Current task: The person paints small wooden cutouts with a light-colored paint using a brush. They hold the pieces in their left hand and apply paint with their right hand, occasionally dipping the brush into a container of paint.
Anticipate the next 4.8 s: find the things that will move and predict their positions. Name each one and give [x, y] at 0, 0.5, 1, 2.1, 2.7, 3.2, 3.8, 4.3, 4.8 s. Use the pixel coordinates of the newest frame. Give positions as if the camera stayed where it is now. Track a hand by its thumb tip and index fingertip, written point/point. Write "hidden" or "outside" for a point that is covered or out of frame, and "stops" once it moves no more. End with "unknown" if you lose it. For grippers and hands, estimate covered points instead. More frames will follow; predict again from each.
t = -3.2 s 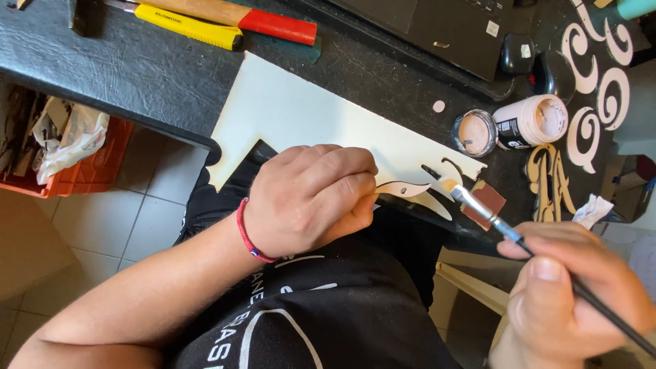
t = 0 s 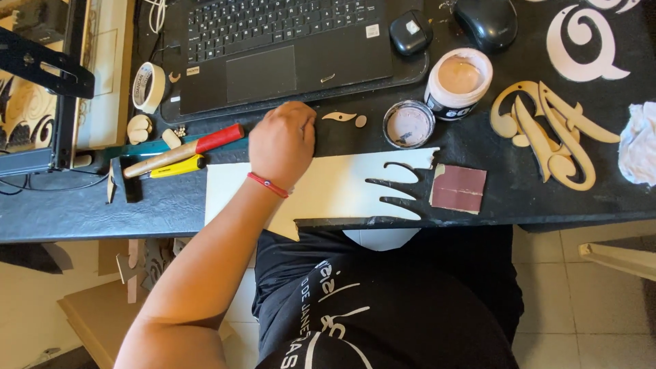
black-handled paintbrush: hidden hidden outside [601, 192] [630, 176] [600, 202] [410, 263] [368, 245] [359, 259]
small comma-shaped wooden cutout: hidden hidden hidden hidden hidden [437, 181] [319, 205] [303, 221] [314, 236]
stack of unpainted ornate wooden letters: [548, 131] [548, 131] [548, 131] [545, 131] [552, 121] [547, 129] [528, 137] stops
left hand: [310, 122]/[312, 120] [331, 150]/[340, 143] [404, 181]/[404, 190] [492, 182]/[484, 167] [515, 158]/[508, 153] [425, 187]/[413, 188] [313, 206]/[319, 202] [300, 223]/[305, 215] [296, 244]/[292, 226]

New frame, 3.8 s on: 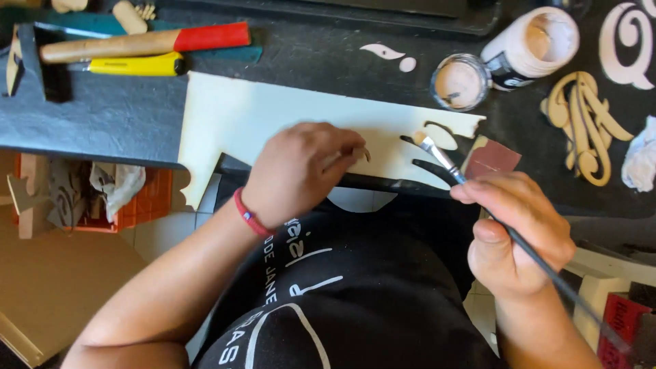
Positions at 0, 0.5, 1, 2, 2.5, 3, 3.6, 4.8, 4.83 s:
black-handled paintbrush: [518, 241] [470, 214] [444, 228] [462, 245] [466, 225] [455, 220] [459, 228] [480, 217] [478, 224]
small comma-shaped wooden cutout: [363, 154] [352, 171] [378, 192] [354, 178] [349, 171] stops
left hand: [357, 155]/[362, 150] [345, 173]/[357, 164] [357, 199]/[353, 176] [336, 192]/[319, 213] [332, 189]/[312, 209] [334, 188]/[312, 209] [333, 188]/[309, 209] [333, 189]/[327, 212] [333, 189]/[325, 211]
right hand: [484, 229]/[468, 188] [453, 202]/[463, 193] [386, 198]/[433, 197] [420, 217]/[421, 205] [432, 209]/[434, 197] [405, 190]/[405, 185] [417, 204]/[419, 196] [439, 190]/[437, 180] [434, 196]/[433, 187]

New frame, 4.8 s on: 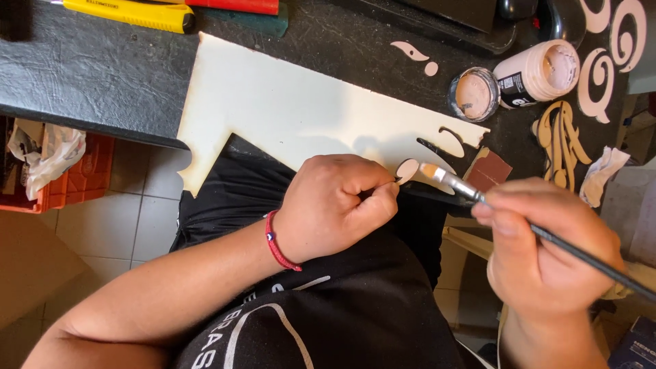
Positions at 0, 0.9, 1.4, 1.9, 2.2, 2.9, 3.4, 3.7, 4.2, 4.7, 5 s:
black-handled paintbrush: [540, 233] [540, 228] [546, 239] [546, 230] [541, 234] [552, 216] [540, 242] [544, 250] [612, 199] [564, 277] [598, 228]
small comma-shaped wooden cutout: [407, 170] [407, 171] [409, 173] [412, 176] [413, 178] [414, 178] [417, 177] [416, 176] [416, 172] [432, 171] [430, 172]
left hand: [385, 186]/[373, 209] [387, 184]/[368, 207] [390, 186]/[370, 210] [395, 191]/[371, 211] [395, 191]/[376, 212] [396, 191]/[374, 211] [398, 190]/[383, 209] [395, 188]/[379, 207] [398, 185]/[371, 209] [420, 185]/[407, 202] [417, 186]/[405, 203]
right hand: [495, 203]/[488, 194] [483, 197]/[483, 194] [513, 231]/[508, 218] [495, 201]/[495, 195] [489, 208]/[491, 203] [512, 194]/[512, 184] [478, 212]/[485, 210] [483, 222]/[485, 209] [581, 175]/[571, 171] [515, 252]/[517, 225] [561, 209]/[567, 191]

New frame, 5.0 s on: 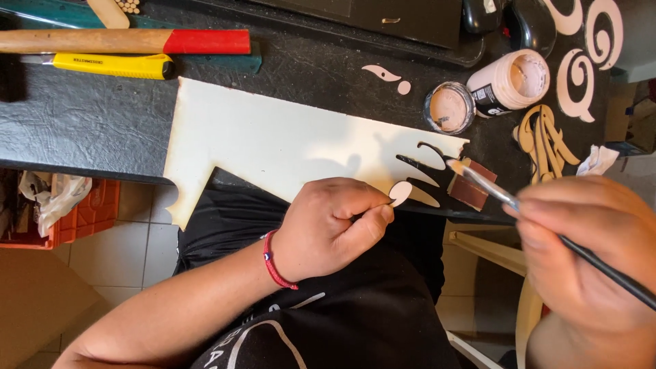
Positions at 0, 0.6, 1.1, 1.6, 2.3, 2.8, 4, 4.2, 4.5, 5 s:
black-handled paintbrush: [562, 239] [526, 255] [565, 202] [495, 246] [523, 240] [522, 227] [539, 242] [539, 266] [535, 263] [540, 260]
small comma-shaped wooden cutout: [400, 193] [399, 191] [402, 184] [415, 200] [420, 215] [414, 209] [397, 204] [398, 205] [396, 206] [396, 218]
left hand: [388, 208]/[381, 223] [384, 206]/[363, 229] [391, 201]/[378, 222] [414, 229]/[420, 238] [412, 237]/[422, 200] [407, 220]/[406, 208] [398, 216]/[391, 199] [398, 220]/[392, 199] [394, 221]/[390, 198] [395, 230]/[389, 206]
right hand: [527, 221]/[531, 204] [454, 226]/[457, 217] [540, 201]/[535, 177] [435, 234]/[466, 210] [431, 222]/[458, 202] [443, 206]/[457, 185] [529, 240]/[529, 222] [521, 264]/[521, 238] [518, 262]/[518, 238] [528, 265]/[522, 243]

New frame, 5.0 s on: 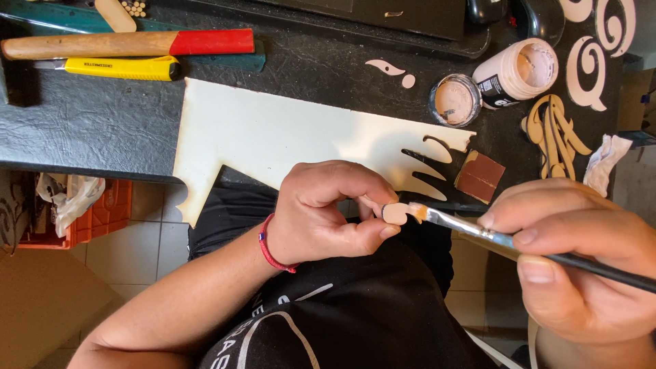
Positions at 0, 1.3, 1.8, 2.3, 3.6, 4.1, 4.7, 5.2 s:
black-handled paintbrush: [543, 253] [549, 269] [545, 281] [538, 294] [519, 311] [532, 315] [547, 299] [583, 324]
small comma-shaped wooden cutout: [398, 213] [398, 218] [399, 220] [397, 222] [400, 219] [400, 220] [398, 221] [404, 225]
right hand: [532, 259]/[525, 236] [548, 282]/[535, 259] [523, 282]/[509, 261] [518, 292]/[507, 277] [478, 325]/[487, 303] [492, 322]/[503, 309] [526, 308]/[530, 301] [609, 352]/[585, 330]

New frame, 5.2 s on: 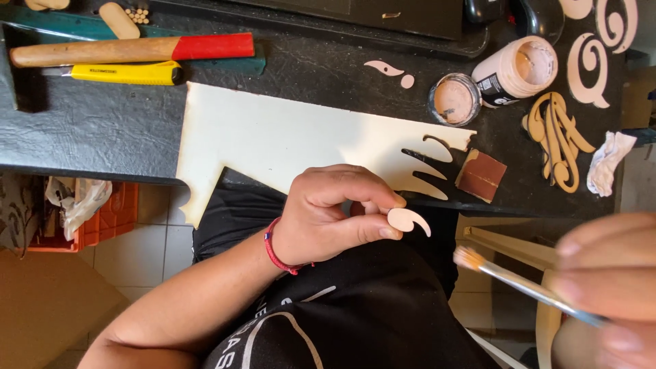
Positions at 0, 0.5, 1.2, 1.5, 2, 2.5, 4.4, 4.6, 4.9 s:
black-handled paintbrush: [589, 318] [572, 312] [547, 293] [548, 305] [522, 296] [531, 277] hidden [558, 267] [564, 254]
small comma-shaped wooden cutout: [406, 219] [417, 221] [419, 222] [422, 211] [416, 204] [411, 201] [336, 57] [343, 49] [374, 45]
white scrap board with cut notches: [306, 141] [306, 141] [306, 141] [306, 141] [306, 141] [306, 141] [329, 156] [332, 149] [356, 146]
left hand: [397, 232]/[398, 203] [407, 231]/[412, 205] [414, 232]/[420, 208] [410, 226]/[413, 203] [406, 218]/[412, 196] [401, 213]/[408, 194] [325, 67]/[318, 70] [330, 62]/[314, 71] [361, 165]/[379, 105]
right hand: [617, 346]/[591, 324] [586, 352]/[591, 321] [514, 287]/[516, 267] [526, 309]/[526, 280] [501, 294]/[498, 266] [506, 276]/[502, 257] unknown

